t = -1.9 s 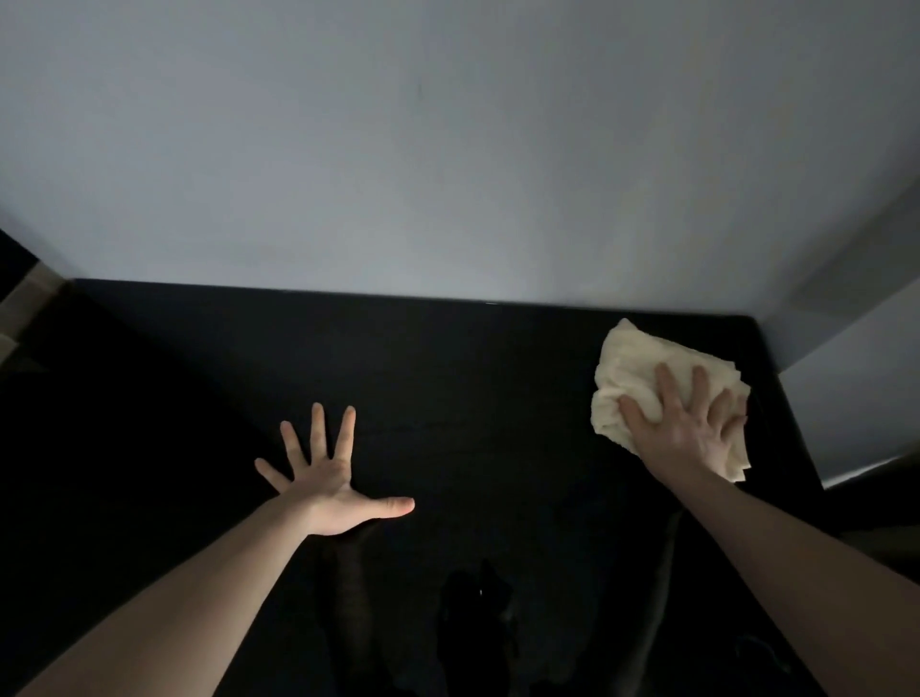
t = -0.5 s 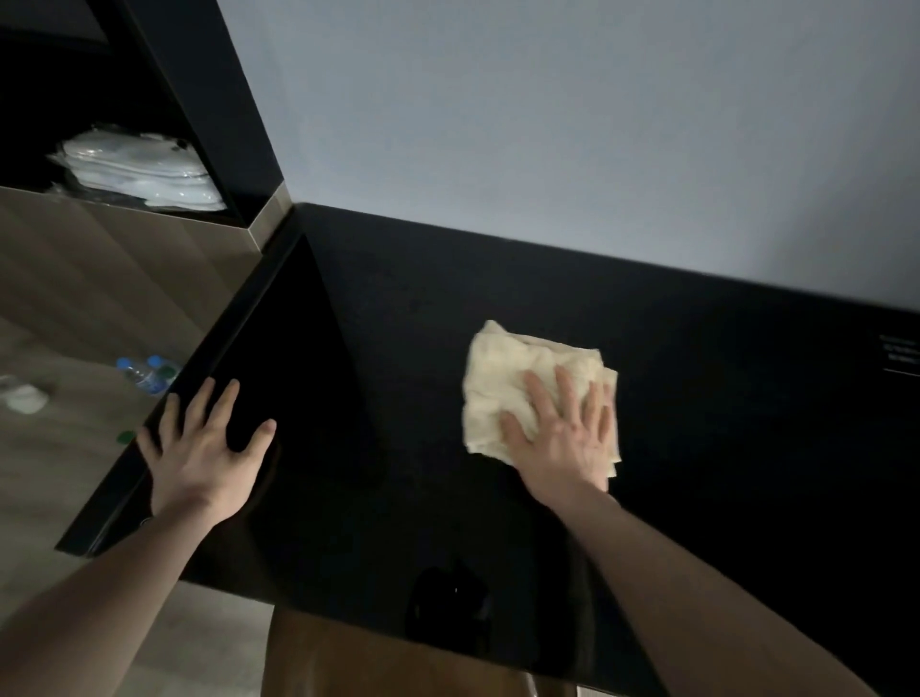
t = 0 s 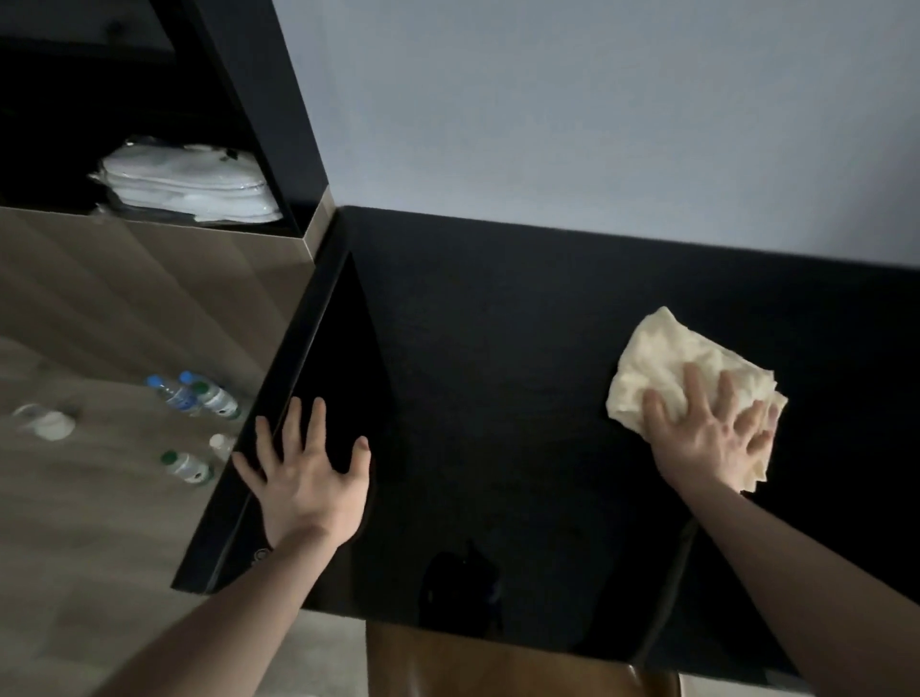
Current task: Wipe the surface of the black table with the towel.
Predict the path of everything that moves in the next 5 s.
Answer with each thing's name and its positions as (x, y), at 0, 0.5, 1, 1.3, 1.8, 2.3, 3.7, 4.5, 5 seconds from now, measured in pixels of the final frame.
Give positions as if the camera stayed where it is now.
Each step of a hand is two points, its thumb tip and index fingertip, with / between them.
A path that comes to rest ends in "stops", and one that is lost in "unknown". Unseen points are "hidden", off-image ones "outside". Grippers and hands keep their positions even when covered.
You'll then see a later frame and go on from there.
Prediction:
folded pale yellow towel: (696, 397) (628, 428) (624, 422) (563, 358) (397, 287) (531, 282) (466, 274) (505, 284) (542, 297)
left hand: (361, 438)/(317, 403) (364, 440)/(324, 398) (373, 451)/(342, 395) (341, 324)/(328, 279) (322, 312)/(327, 278) (326, 311)/(328, 277) (494, 298)/(484, 262) (544, 310)/(519, 273) (584, 322)/(554, 285)
right hand: (652, 395)/(688, 373) (579, 422)/(626, 405) (574, 415)/(621, 397) (516, 351)/(562, 333) (363, 302)/(386, 268) (493, 284)/(530, 261) (588, 405)/(621, 365) (713, 457)/(736, 418) (741, 463)/(728, 429)

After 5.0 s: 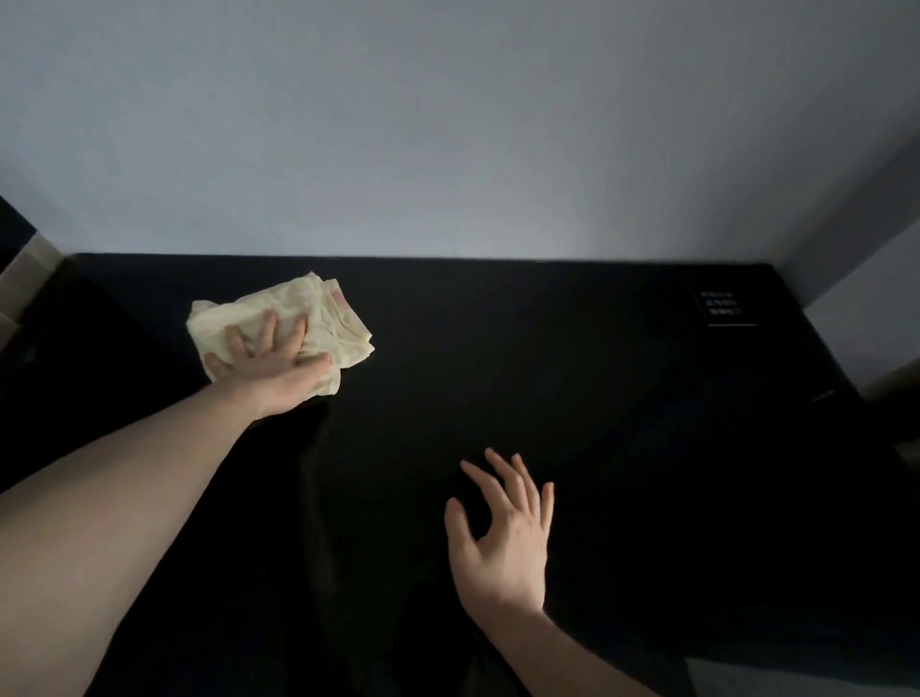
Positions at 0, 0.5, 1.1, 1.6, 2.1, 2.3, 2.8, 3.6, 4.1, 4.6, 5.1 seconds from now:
folded pale yellow towel: (280, 335) (479, 306) (730, 311) (638, 314) (585, 305) (662, 315) (592, 335) (184, 349) (78, 329) (221, 334) (421, 359)
left hand: (330, 356)/(305, 319) (524, 327)/(492, 293) (761, 334)/(752, 297) (656, 336)/(642, 297) (617, 324)/(603, 286) (697, 343)/(684, 309) (616, 357)/(604, 321) (202, 370)/(197, 330) (120, 344)/(103, 315) (262, 352)/(259, 315) (440, 384)/(432, 339)
right hand: (451, 498)/(458, 456) (753, 426)/(756, 396) (755, 429)/(753, 398) (758, 429)/(756, 398) (753, 428)/(752, 395) (753, 429)/(752, 395) (668, 438)/(662, 393) (380, 482)/(389, 428) (385, 481)/(394, 431) (389, 475)/(392, 430) (560, 490)/(557, 444)

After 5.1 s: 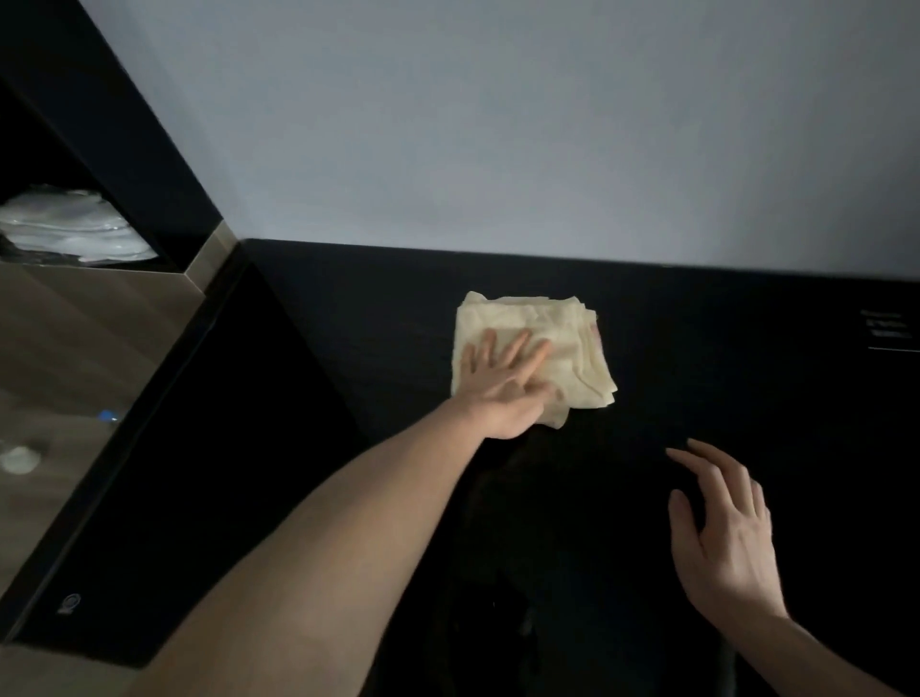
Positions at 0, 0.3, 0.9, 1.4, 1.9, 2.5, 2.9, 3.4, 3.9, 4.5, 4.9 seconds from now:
folded pale yellow towel: (530, 355) (506, 349) (676, 347) (891, 397) (916, 400) (768, 394) (890, 419) (716, 390) (429, 360) (257, 327) (223, 423)
left hand: (549, 381)/(542, 336) (536, 375)/(521, 326) (731, 381)/(709, 336) outside (621, 466)/(561, 386) (592, 516)/(516, 414) (591, 517)/(518, 412) (488, 494)/(448, 417) (133, 490)/(108, 456) (132, 500)/(112, 460) (122, 502)/(112, 462)
right hand: (672, 502)/(670, 455) (797, 533)/(813, 478) (881, 555)/(887, 500) (877, 557)/(875, 507) (900, 416)/outside (698, 409)/(722, 363) (841, 435)/(866, 394) (657, 408)/(674, 364) (384, 387)/(397, 339) (218, 364)/(228, 318) (208, 489)/(184, 431)

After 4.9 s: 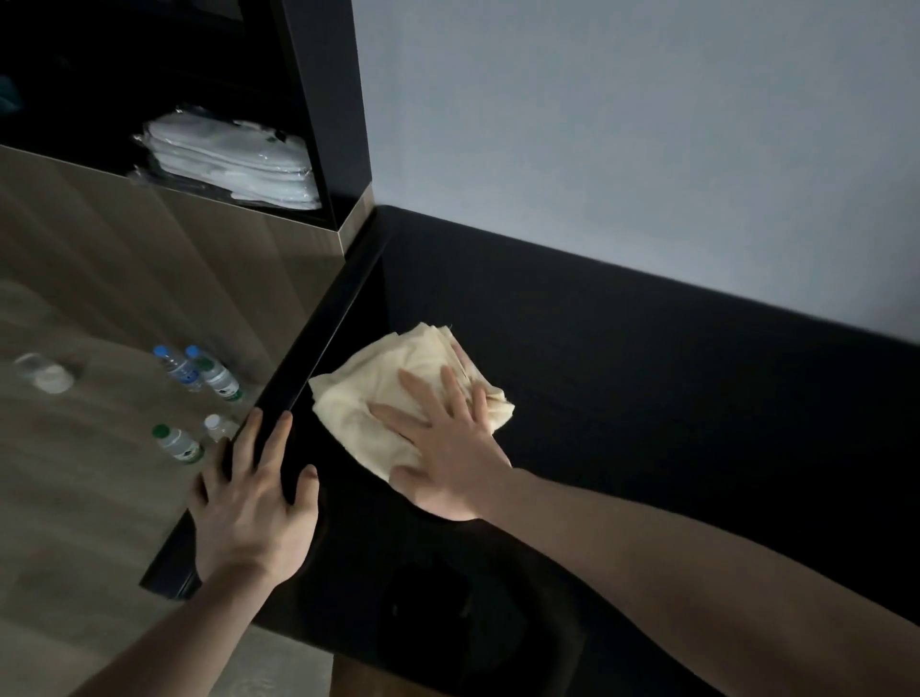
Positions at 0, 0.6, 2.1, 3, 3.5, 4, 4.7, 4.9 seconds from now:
folded pale yellow towel: (411, 402) (408, 318) (509, 399) (835, 472) (839, 470) outside outside outside
left hand: (310, 466)/(285, 419) (307, 467)/(282, 418) (305, 465)/(284, 415) (707, 619)/(668, 477) (797, 625)/(723, 472) outside/(824, 483) stops
right hand: (392, 468)/(372, 403) (358, 349)/(382, 291) (474, 437)/(487, 375) (766, 471)/(795, 427) (808, 501)/(806, 438) outside outside outside

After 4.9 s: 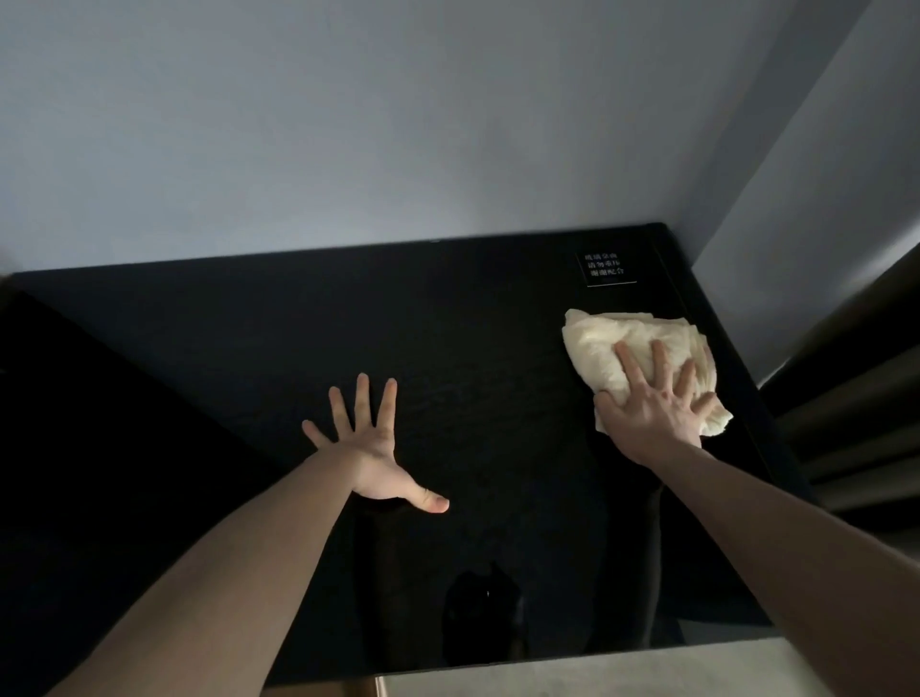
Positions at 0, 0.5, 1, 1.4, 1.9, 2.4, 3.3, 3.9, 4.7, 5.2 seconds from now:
folded pale yellow towel: (645, 371) (525, 402) (214, 410) outside (36, 363) outside (228, 354) outside (15, 477) (326, 427)
left hand: (447, 507)/(389, 380) (235, 509)/(224, 455) outside outside outside outside outside outside (71, 464)/(63, 422) (377, 423)/(364, 384)
right hand: (600, 394)/(622, 344) (467, 422)/(505, 377) (156, 441)/(196, 384) outside outside/(26, 344) outside (176, 377)/(217, 335) outside (389, 552)/(400, 486) (585, 544)/(601, 484)

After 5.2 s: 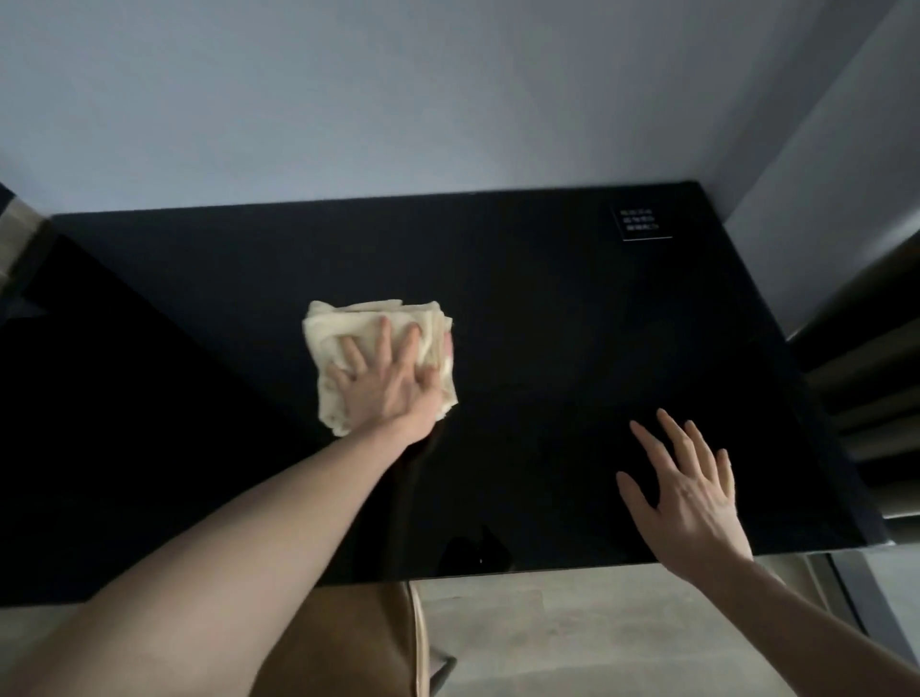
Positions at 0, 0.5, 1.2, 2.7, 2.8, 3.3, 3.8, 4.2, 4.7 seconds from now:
folded pale yellow towel: (379, 364) (651, 361) (666, 316) (200, 408) (125, 419) (13, 412) (6, 384) (22, 440) (230, 409)
left hand: (429, 360)/(413, 325) (689, 377)/(684, 338) (707, 316)/(700, 279) (225, 401)/(218, 361) (151, 412)/(142, 372) (42, 395)/(35, 363) (45, 371)/(32, 344) (67, 432)/(60, 395) (279, 415)/(276, 374)
right hand: (625, 472)/(640, 420) (719, 464)/(735, 421) (721, 465)/(728, 426) (353, 503)/(355, 450) (301, 506)/(306, 455) (279, 514)/(290, 465) (281, 514)/(292, 465) (281, 514)/(287, 468) (551, 491)/(553, 440)

